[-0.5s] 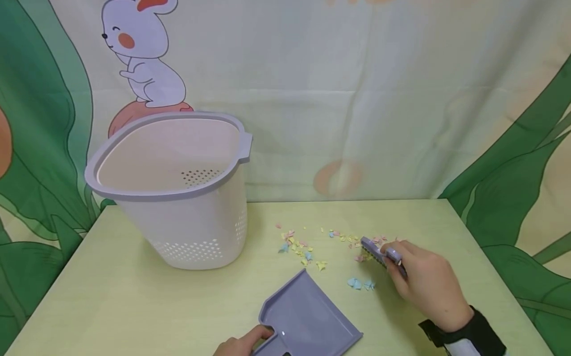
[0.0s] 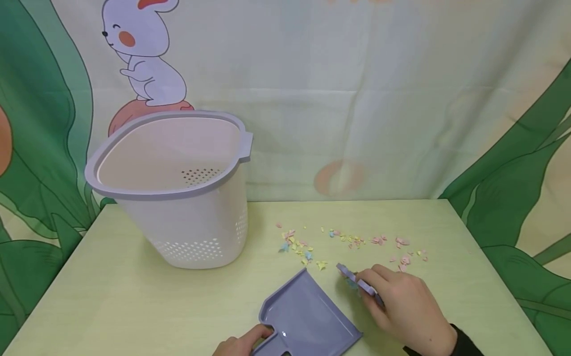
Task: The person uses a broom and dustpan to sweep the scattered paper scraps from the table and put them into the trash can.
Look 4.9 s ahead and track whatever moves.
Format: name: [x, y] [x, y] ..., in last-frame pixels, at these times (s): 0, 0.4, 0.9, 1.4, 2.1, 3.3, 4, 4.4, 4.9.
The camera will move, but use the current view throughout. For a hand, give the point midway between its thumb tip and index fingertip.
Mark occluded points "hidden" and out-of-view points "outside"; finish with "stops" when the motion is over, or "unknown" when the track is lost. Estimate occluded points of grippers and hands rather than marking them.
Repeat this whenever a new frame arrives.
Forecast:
purple hand brush with black bristles: [357, 282] [324, 316] [330, 303] [349, 264] [349, 284] [365, 281] [337, 286] [329, 309] [336, 260]
blue, yellow and pink paper scraps: [353, 284] [340, 295] [310, 322] [310, 322] [310, 322] [310, 322] [310, 322] [305, 330] [300, 325]
right hand: [345, 277] [321, 315] [332, 286] [344, 256] [347, 255] [357, 257] [333, 281] [328, 285] [330, 261]

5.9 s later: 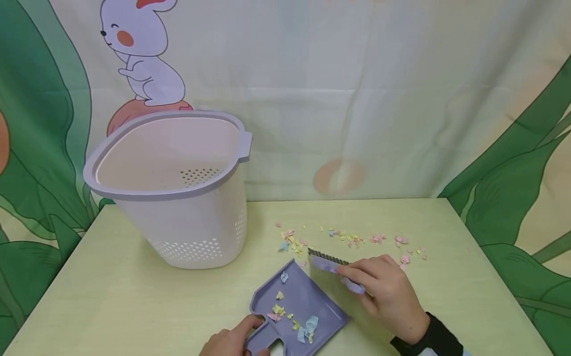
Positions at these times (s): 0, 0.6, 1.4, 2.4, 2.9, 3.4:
purple dustpan: [294, 309] [292, 309] [286, 308] [289, 299] [294, 263] hidden
purple hand brush with black bristles: [332, 266] [320, 295] [316, 290] [378, 277] [387, 300] hidden
blue, yellow and pink paper scraps: [296, 321] [294, 320] [285, 317] [288, 308] [292, 272] hidden
left hand: [263, 320] [262, 319] [253, 314] [250, 307] [246, 278] unknown
right hand: [327, 265] [325, 280] [320, 282] [380, 238] [385, 260] unknown

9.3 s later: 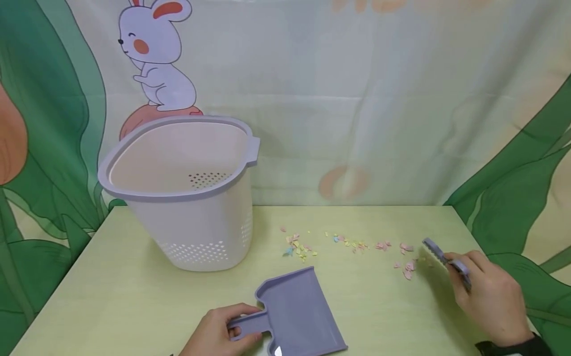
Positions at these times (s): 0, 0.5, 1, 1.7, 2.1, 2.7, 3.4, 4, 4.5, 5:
purple hand brush with black bristles: [442, 260] [438, 261] [392, 278] [381, 273] [371, 269] [309, 307] [374, 254] [415, 238] [375, 276] [327, 310]
pink paper scraps: [409, 268] [409, 268] [409, 268] [409, 268] [409, 268] [409, 268] [409, 268] [409, 268] [409, 268] [313, 321]
right hand: [424, 254] [418, 260] [372, 286] [369, 258] [360, 266] [307, 297] [363, 240] [401, 234] [363, 275] [326, 294]

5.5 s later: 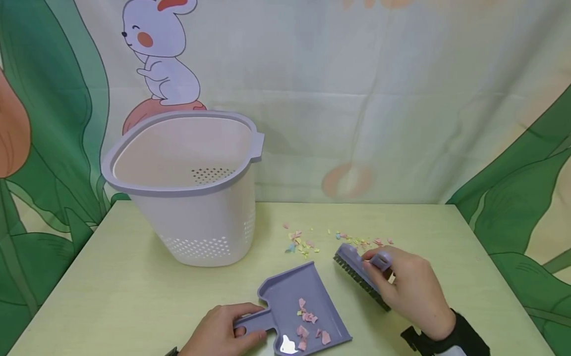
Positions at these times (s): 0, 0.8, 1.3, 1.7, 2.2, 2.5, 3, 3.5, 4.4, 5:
purple dustpan: [299, 311] [296, 311] [299, 311] [299, 311] [299, 312] [299, 311] [299, 311] [299, 310] [300, 313] [295, 294]
purple hand brush with black bristles: [361, 273] [332, 302] [371, 254] [375, 250] [357, 284] [373, 261] [332, 292] [350, 288] [403, 295] [405, 307]
pink paper scraps: [309, 324] [309, 324] [309, 324] [309, 324] [309, 324] [309, 324] [309, 324] [309, 324] [308, 328] [303, 310]
left hand: [265, 309] [264, 309] [265, 309] [265, 309] [265, 309] [265, 309] [264, 309] [264, 308] [263, 308] [253, 290]
right hand: [348, 256] [328, 273] [362, 239] [361, 244] [351, 257] [361, 242] [322, 281] [345, 264] [401, 256] [402, 272]

